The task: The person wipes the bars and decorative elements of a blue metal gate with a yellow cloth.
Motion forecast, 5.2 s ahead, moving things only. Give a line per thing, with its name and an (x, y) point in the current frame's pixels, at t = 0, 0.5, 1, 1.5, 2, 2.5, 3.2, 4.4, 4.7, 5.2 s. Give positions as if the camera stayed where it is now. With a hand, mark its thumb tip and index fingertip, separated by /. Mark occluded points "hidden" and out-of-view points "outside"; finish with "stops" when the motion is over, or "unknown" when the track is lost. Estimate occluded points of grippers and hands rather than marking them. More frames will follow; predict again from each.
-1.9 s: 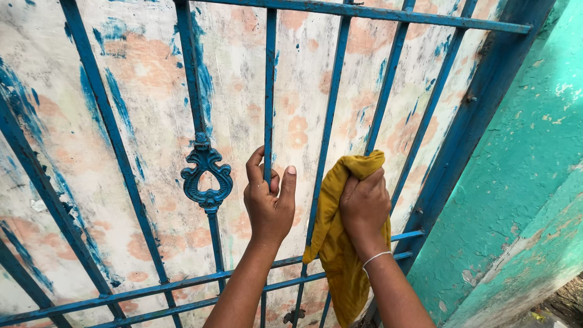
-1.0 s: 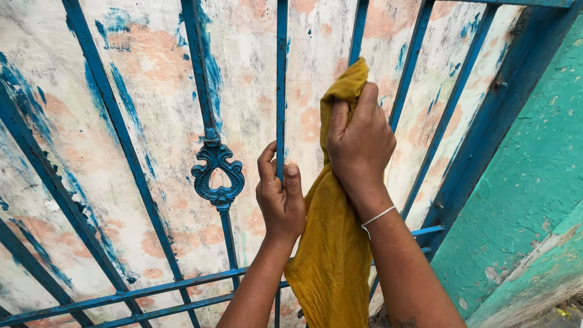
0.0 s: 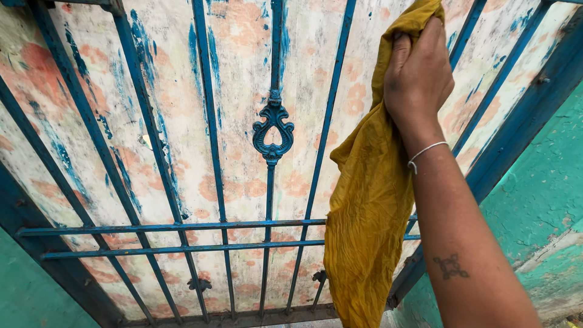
yellow cloth: (369, 187) (341, 232) (345, 188) (297, 186) (295, 250) (298, 259) (231, 279) (153, 141) (203, 186) (211, 255)
left hand: (321, 270)/(311, 271) (288, 146)/(255, 112) (283, 123)/(255, 92) (281, 124)/(253, 94) (285, 124)/(256, 93) (281, 255)/(280, 251) (192, 238)/(181, 223) (196, 0)/(180, 8) (210, 82)/(195, 82) (184, 210)/(174, 200)
right hand: (404, 38)/(424, 28) (361, 163)/(375, 163) (373, 105)/(378, 104) (319, 93)/(333, 88) (303, 188)/(313, 181) (331, 223)/(318, 202) (289, 231)/(294, 224) (306, 155)/(316, 140) (313, 157)/(317, 141) (315, 161)/(319, 148)

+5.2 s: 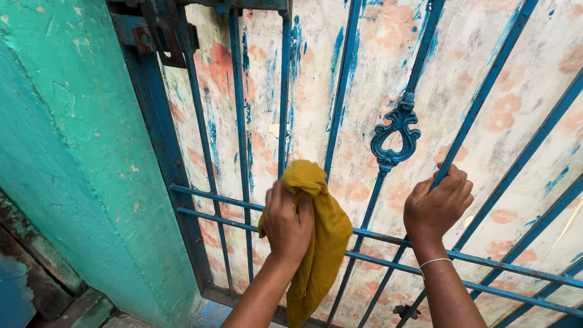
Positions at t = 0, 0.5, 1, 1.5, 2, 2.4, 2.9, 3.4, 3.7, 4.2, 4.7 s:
yellow cloth: (319, 237) (255, 143) (257, 182) (246, 195) (237, 141) (232, 190) (206, 189) (181, 158) (191, 211) (230, 157) (250, 167)
left hand: (306, 192)/(299, 182) (302, 39)/(272, 35) (293, 117)/(280, 115) (231, 125)/(223, 121) (239, 34)/(230, 42) (248, 130)/(239, 132) (183, 107)/(185, 120) (196, 95)/(192, 97) (207, 171)/(201, 167) (235, 49)/(232, 63) (242, 81)/(238, 86)
right hand: (434, 180)/(442, 166) (434, 181)/(442, 171) (431, 180)/(438, 169) (437, 184)/(441, 176) (436, 189)/(439, 179) (388, 168)/(421, 143) (354, 163)/(368, 130) (355, 164)/(369, 130) (352, 164)/(368, 132) (348, 174)/(362, 143) (351, 170)/(362, 146)

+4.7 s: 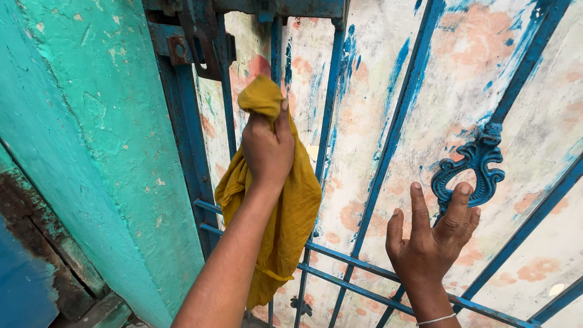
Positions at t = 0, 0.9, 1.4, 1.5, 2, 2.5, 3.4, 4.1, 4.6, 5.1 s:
yellow cloth: (282, 200) (352, 193) (308, 242) (302, 248) (281, 249) (383, 309) (325, 176) (337, 273) (327, 223) (297, 174)
left hand: (285, 104)/(279, 108) (377, 50)/(344, 50) (336, 171)/(334, 161) (336, 194)/(326, 179) (198, 224)/(265, 168) (342, 325)/(321, 260) (446, 48)/(404, 34) (366, 254)/(356, 227) (303, 77)/(279, 64) (358, 86)/(331, 81)
right hand: (398, 213)/(415, 188) (403, 222)/(418, 198) (403, 222)/(418, 199) (405, 222)/(418, 200) (317, 298)/(328, 241) (401, 278)/(389, 253) (510, 231)/(545, 221) (495, 238)/(520, 228) (502, 241)/(527, 232) (497, 238)/(520, 232)

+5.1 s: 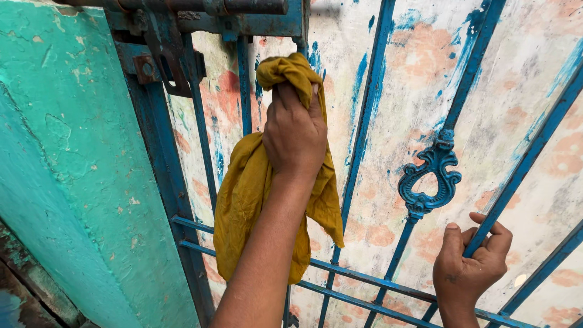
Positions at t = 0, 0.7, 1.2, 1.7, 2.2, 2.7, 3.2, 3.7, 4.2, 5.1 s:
yellow cloth: (264, 178) (266, 253) (214, 189) (221, 248) (186, 215) (201, 247) (284, 175) (358, 255) (353, 263) (513, 154)
left hand: (315, 90)/(291, 87) (245, 203)/(242, 195) (257, 78)/(230, 77) (263, 198)/(251, 201) (193, 125)/(197, 135) (220, 195)/(211, 194) (321, 141)/(315, 132) (384, 178)/(372, 168) (264, 179)/(350, 150) (325, 255)/(317, 248)
right hand: (454, 225)/(473, 218) (459, 227)/(479, 222) (456, 225)/(477, 221) (455, 230)/(477, 224) (457, 233)/(457, 250) (458, 222)/(480, 218) (460, 230)/(482, 218) (465, 232)/(499, 219) (362, 321)/(380, 252) (537, 79)/outside

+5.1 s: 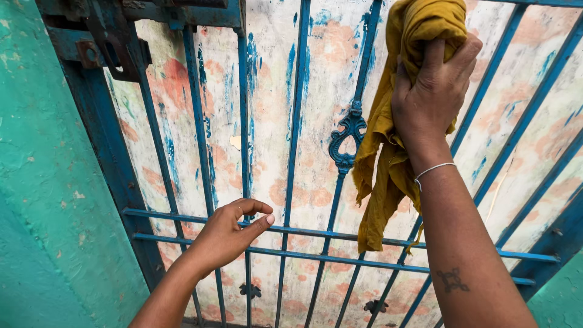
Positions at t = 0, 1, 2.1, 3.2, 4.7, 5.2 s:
yellow cloth: (396, 118) (374, 227) (330, 171) (325, 221) (368, 208) (325, 240)
left hand: (274, 216)/(269, 216) (291, 176)/(288, 168) (291, 178)/(289, 164) (304, 182)/(283, 156) (303, 188)/(284, 155) (301, 195)/(285, 158)
right hand: (404, 65)/(432, 31) (377, 215)/(401, 195) (334, 145)/(355, 130) (329, 205)/(332, 189) (370, 185)/(394, 170) (310, 242)/(311, 236)

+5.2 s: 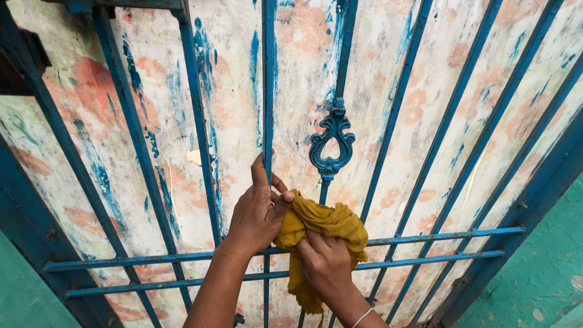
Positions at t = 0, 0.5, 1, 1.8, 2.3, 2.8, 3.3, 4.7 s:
yellow cloth: (317, 237) (324, 225) (322, 232) (389, 230) (390, 129) (364, 233) (465, 90) (485, 161)
left hand: (291, 193)/(259, 152) (293, 191)/(260, 150) (294, 188)/(263, 148) (283, 170)/(255, 159) (357, 177)/(316, 131) (360, 123)/(328, 96) (359, 124)/(332, 110) (371, 127)/(342, 111)
right hand: (301, 241)/(301, 235) (315, 202)/(336, 180) (339, 182)/(323, 176) (386, 211)/(402, 189) (394, 82)/(432, 68) (362, 214)/(386, 204) (467, 39)/outside (502, 119)/(533, 109)

